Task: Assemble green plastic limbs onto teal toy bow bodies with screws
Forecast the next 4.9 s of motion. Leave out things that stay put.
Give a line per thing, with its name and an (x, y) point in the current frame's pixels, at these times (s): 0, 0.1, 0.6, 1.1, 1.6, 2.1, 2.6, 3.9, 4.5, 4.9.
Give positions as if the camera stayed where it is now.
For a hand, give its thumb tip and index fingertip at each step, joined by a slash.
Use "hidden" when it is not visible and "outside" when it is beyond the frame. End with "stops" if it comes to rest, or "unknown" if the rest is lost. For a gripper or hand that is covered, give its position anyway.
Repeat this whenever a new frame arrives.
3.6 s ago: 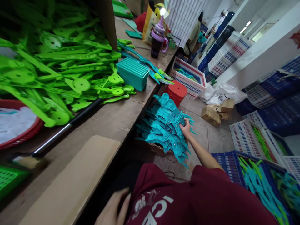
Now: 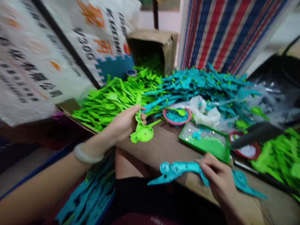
teal toy bow body: (199, 170) (184, 166) (218, 168) stops
green ribbed limb half: (140, 123) (159, 145) (191, 169) (182, 151) (186, 153) (178, 141) (185, 146) (198, 159) (197, 162) (198, 164)
left hand: (140, 105)/(146, 111) (160, 127)/(164, 131) (201, 189)/(201, 174) (184, 165)/(187, 158) (180, 159)/(185, 156) (179, 148)/(174, 150) (184, 154)/(184, 154) (195, 170)/(199, 167) (193, 173)/(197, 166) (195, 175)/(199, 168)
right hand: (197, 165)/(197, 168) (182, 159)/(181, 160) (190, 165)/(190, 168) (193, 155)/(194, 157) (181, 160)/(187, 163) (192, 160)/(193, 158) (192, 178)/(196, 154) (201, 164)/(201, 167) (200, 166)/(199, 166) (199, 166)/(199, 168)

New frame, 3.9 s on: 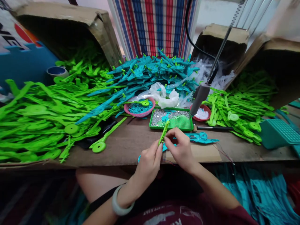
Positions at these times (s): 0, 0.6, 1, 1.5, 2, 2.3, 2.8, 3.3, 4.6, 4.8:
teal toy bow body: (191, 137) (191, 137) (191, 137) (191, 137) (191, 137) (191, 137) (191, 137) (166, 136) (167, 140) (165, 140)
green ribbed limb half: (163, 136) (164, 140) (165, 141) (167, 144) (169, 145) (168, 143) (111, 149) (123, 155) (129, 150) (130, 150)
left hand: (162, 146)/(167, 142) (163, 149)/(166, 143) (164, 150)/(168, 143) (166, 151)/(171, 158) (168, 153)/(170, 163) (166, 149)/(168, 160) (121, 149)/(120, 153) (135, 154)/(134, 161) (136, 157)/(140, 157) (136, 157)/(140, 159)
right hand: (165, 138)/(165, 141) (166, 141)/(165, 142) (166, 141)/(167, 143) (171, 145)/(167, 143) (170, 145)/(172, 137) (169, 140)/(166, 141) (144, 149)/(141, 141) (155, 145)/(156, 149) (151, 157)/(151, 161) (147, 157)/(148, 160)

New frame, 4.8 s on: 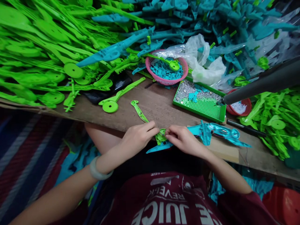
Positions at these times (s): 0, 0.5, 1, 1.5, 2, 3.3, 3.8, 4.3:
teal toy bow body: (203, 132) (203, 131) (202, 125) (205, 126) (201, 138) hidden (202, 130) (203, 138)
green ribbed limb half: (146, 121) (146, 121) (147, 118) (148, 115) (148, 115) hidden (151, 116) (151, 116)
left hand: (154, 132)/(156, 134) (168, 141)/(160, 138) (166, 132)/(169, 130) (169, 133)/(172, 131) (169, 133)/(174, 131) unknown
right hand: (166, 136)/(166, 139) (175, 134)/(172, 136) (178, 127)/(170, 128) (180, 126)/(175, 130) (186, 127)/(179, 129) (286, 63)/(276, 64) unknown

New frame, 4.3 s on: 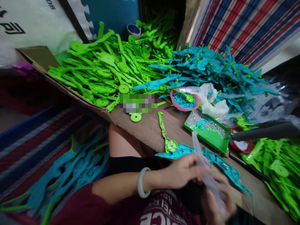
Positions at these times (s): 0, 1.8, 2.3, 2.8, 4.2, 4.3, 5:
teal toy bow body: (209, 157) hidden (215, 156) (219, 161) (197, 161) (199, 156) (203, 160)
clear plastic blade insert: (204, 169) (162, 136) (162, 136) (162, 136) (164, 133) (164, 132) (163, 135)
green smooth limb cover: hidden hidden (137, 27) (175, 130) (167, 132) (168, 133) (168, 134)
left hand: (206, 165)/(206, 162) (159, 35)/(156, 31) outside (178, 95)/(175, 98) (167, 158)/(174, 151) (168, 159)/(175, 151) (167, 159)/(173, 153)

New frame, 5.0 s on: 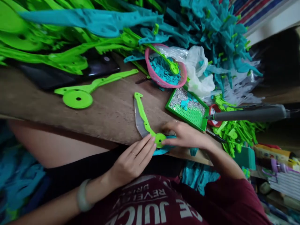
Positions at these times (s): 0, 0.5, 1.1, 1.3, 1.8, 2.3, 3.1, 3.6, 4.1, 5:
teal toy bow body: (192, 150) (197, 146) (197, 139) (195, 139) (206, 139) stops
clear plastic blade insert: (140, 124) (139, 124) (133, 128) (147, 131) (149, 128) stops
green smooth limb cover: (146, 122) (143, 121) (139, 124) (147, 124) (153, 125) stops
gray electric screwdriver: (248, 114) (248, 114) (248, 114) (248, 114) (248, 114) (249, 101) (230, 97) (254, 151) (215, 179) (229, 97)
left hand: (149, 154)/(156, 145) (148, 150)/(142, 135) (147, 130)/(140, 123) (148, 111)/(139, 106) (159, 117)/(158, 97) (190, 115)/(191, 110) (158, 148)/(169, 144) (163, 146)/(172, 141) (163, 148)/(172, 142) (160, 150)/(169, 146)
right hand: (159, 138)/(162, 131) (162, 148)/(164, 140) (161, 149)/(164, 141) (161, 148)/(165, 141) (228, 131)/(236, 122) (223, 104)/(221, 97) (210, 97)/(213, 93) (212, 158)/(225, 135) (165, 169)/(166, 156) (210, 96)/(213, 94)

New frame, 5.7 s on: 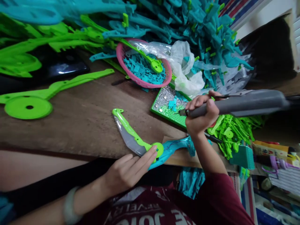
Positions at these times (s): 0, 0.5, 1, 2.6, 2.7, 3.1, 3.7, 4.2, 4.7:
teal toy bow body: (188, 144) (188, 144) (188, 144) (188, 144) (188, 144) (181, 151) (174, 144) (177, 146) (179, 150)
clear plastic blade insert: (129, 141) (129, 141) (129, 141) (129, 141) (129, 141) (102, 118) (112, 127) (125, 136) (119, 131)
green smooth limb cover: (135, 136) (135, 136) (135, 136) (135, 136) (135, 136) (111, 116) (117, 125) (127, 131) (137, 133)
gray electric screwdriver: (239, 105) (239, 109) (240, 114) hidden hidden (243, 113) (224, 123) stops
left hand: (147, 163)/(156, 156) (144, 165)/(150, 163) (145, 163)/(156, 157) (151, 166)/(159, 157) (150, 164)/(158, 156) (133, 168)/(149, 142) (174, 154)/(175, 135) (171, 155)/(175, 139) (168, 155)/(175, 143)

